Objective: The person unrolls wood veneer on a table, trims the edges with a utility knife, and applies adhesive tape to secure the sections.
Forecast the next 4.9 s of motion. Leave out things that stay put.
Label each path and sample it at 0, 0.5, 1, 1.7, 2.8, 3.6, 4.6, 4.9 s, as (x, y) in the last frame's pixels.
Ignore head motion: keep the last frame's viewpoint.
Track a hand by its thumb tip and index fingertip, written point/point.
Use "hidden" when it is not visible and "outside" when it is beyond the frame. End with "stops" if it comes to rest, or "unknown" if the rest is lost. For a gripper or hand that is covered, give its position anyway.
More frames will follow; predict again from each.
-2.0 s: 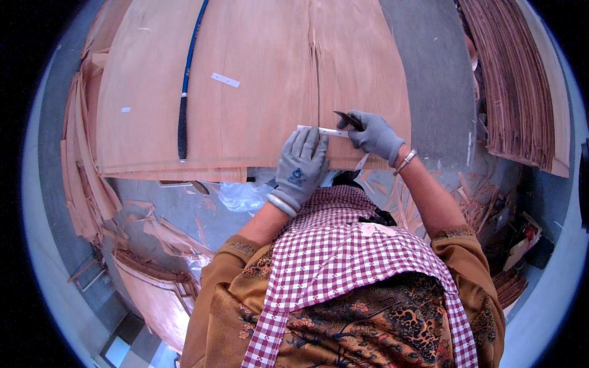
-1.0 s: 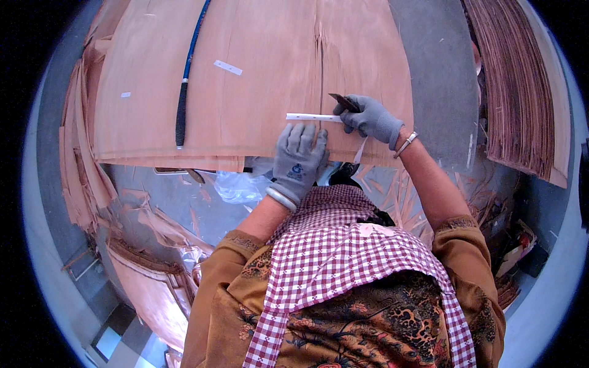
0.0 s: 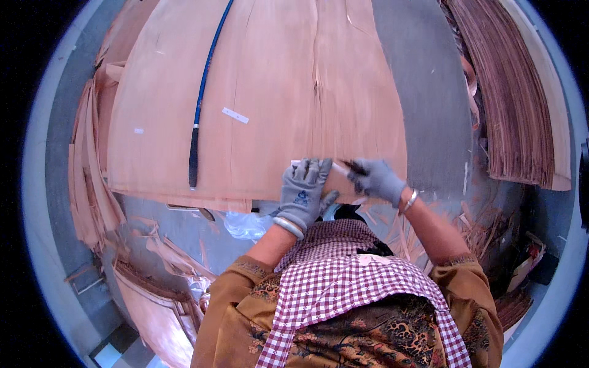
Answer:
black utility knife: (354, 167) (372, 88) (335, 74) (341, 71) (327, 72) (322, 74) (326, 73) (318, 75)
long white tape strip: (343, 171) (373, 151) (353, 144) (354, 139) (350, 141) (348, 146) stops
white tape piece: (297, 163) (315, 160) stops
left hand: (335, 195)/(328, 160) (319, 115)/(316, 97) (318, 113)/(317, 94) (316, 114)/(318, 97) (314, 101)/(308, 100) (315, 119)/(315, 107) (313, 114)/(309, 105) (312, 114)/(308, 107)
right hand: (349, 182)/(348, 174) (360, 94)/(357, 98) (325, 84)/(321, 85) (331, 78)/(328, 80) (319, 85)/(318, 85) (316, 87)/(322, 86) (316, 84)/(322, 87) (316, 87)/(324, 83)

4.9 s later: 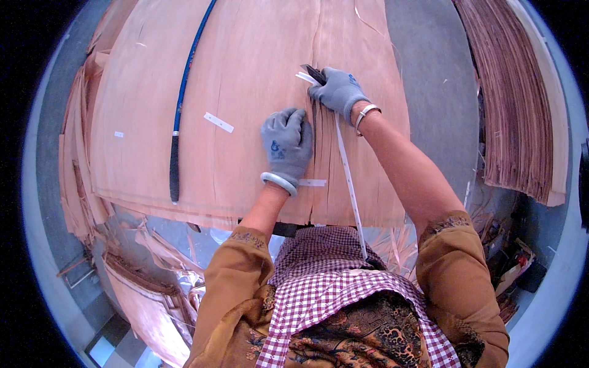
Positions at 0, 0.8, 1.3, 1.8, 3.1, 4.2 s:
black utility knife: (317, 75) (327, 73) (334, 70) (323, 70) (332, 71) (314, 78)
right hand: (313, 89)/(323, 84) (316, 87)/(321, 88) (316, 76)/(321, 84) (310, 84)/(322, 84) (318, 83)/(319, 86) (313, 94)/(321, 87)

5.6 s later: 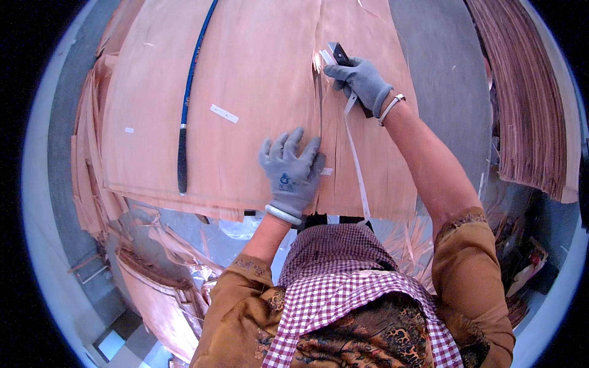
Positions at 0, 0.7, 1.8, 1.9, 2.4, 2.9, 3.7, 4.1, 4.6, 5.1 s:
black utility knife: (343, 61) (406, 128) (446, 216) (448, 216) (440, 207) (428, 213) (464, 197) (366, 183) (323, 166) (336, 154)
long white tape strip: (352, 143) (368, 160) (420, 216) (422, 214) (418, 204) (407, 213) (448, 195) (448, 207) stops
white tape piece: (326, 171) (326, 171) (326, 171) (326, 171) (326, 171) (326, 171) (326, 171) (326, 171) (301, 172) (304, 173)
thin wood veneer sliver: (318, 74) (318, 74) (317, 106) (306, 120) (321, 149) (316, 153) stops
left hand: (319, 157)/(317, 143) (321, 128)/(309, 125) (313, 95)/(316, 101) (306, 87)/(311, 94) (320, 135)/(318, 139) (296, 179)/(290, 175) (297, 217)/(290, 203) (306, 215)/(297, 188) stops
right hand: (327, 68)/(332, 74) (397, 129)/(383, 134) (431, 231)/(418, 225) (433, 230)/(420, 223) (427, 219)/(417, 215) (415, 223)/(407, 216) (450, 195)/(461, 197) (363, 188)/(363, 181) (339, 164)/(338, 160) (337, 161)/(339, 154)

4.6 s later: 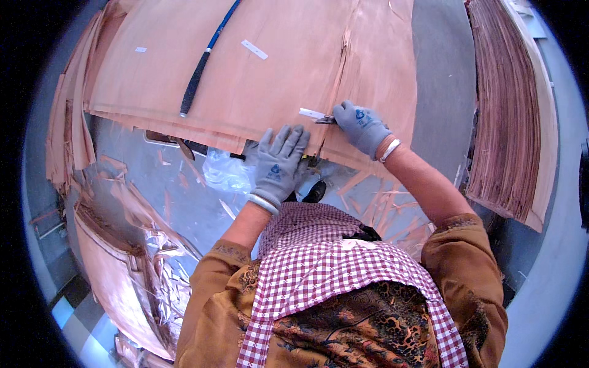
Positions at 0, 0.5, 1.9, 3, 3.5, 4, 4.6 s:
black utility knife: (329, 121) (344, 111) (339, 189) (364, 171) (359, 104) (367, 100) (348, 91)
white tape piece: (314, 114) (318, 114) (307, 178) (349, 175) (341, 106) (354, 102) (336, 90)
left hand: (305, 161)/(308, 133) (303, 160)/(307, 132) (304, 170)/(307, 177) (323, 134)/(316, 131) (324, 135)/(324, 133) (325, 134)/(323, 131) (330, 134)/(328, 129)
right hand: (343, 121)/(343, 118) (344, 117)/(347, 112) (339, 194)/(337, 179) (353, 183)/(349, 178) (347, 118)/(343, 116) (354, 106)/(348, 105) (341, 103)/(336, 101)

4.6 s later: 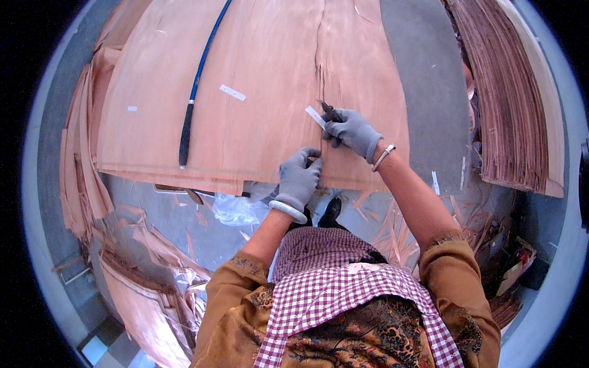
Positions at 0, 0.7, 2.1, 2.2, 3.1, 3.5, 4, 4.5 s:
black utility knife: (330, 113) (347, 99) (444, 205) (438, 203) (394, 185) (342, 151) (345, 153) (338, 150)
long white tape strip: (435, 182) hidden (429, 179) (429, 179) (372, 181) (325, 158) stops
white tape piece: (316, 117) (335, 99) (325, 116) stops
left hand: (321, 159)/(319, 155) (319, 147)/(316, 130) (290, 156)/(301, 136) (276, 176)/(280, 155) (310, 185)/(309, 167) (312, 186)/(313, 173) (318, 186)/(315, 177) (320, 188)/(321, 171)
right hand: (326, 126)/(321, 125) (340, 114)/(338, 110) (439, 201)/(432, 201) (437, 201)/(432, 196) (382, 192)/(376, 191) (337, 165)/(328, 159) (342, 170)/(330, 164) (339, 165)/(328, 157)

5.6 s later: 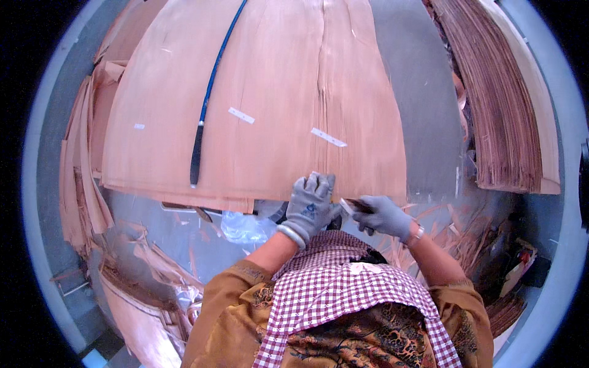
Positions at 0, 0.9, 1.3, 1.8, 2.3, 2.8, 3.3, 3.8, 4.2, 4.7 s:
black utility knife: (360, 206) (334, 37) (330, 46) (352, 71) (342, 73) (484, 214) (487, 219) (491, 154) (487, 117) (484, 63)
long white tape strip: (348, 208) (371, 73) (356, 72) (387, 104) (366, 105) (462, 202) (462, 219) (482, 149) (478, 117) (481, 74)
left hand: (340, 206)/(333, 177) (325, 75)/(315, 58) (325, 59)/(322, 46) (314, 99)/(306, 83) (321, 121)/(317, 100) (321, 132)/(305, 105) (383, 155)/(368, 130) (380, 160)/(370, 134) (391, 150)/(379, 138) (343, 76)/(339, 80)
right hand: (354, 216)/(355, 216) (330, 47)/(327, 46) (336, 52)/(338, 53) (347, 80)/(344, 83) (340, 85)/(335, 85) (477, 213)/(476, 211) (483, 220)/(482, 212) (488, 159)/(487, 155) (486, 123)/(484, 120) (484, 66)/(482, 65)

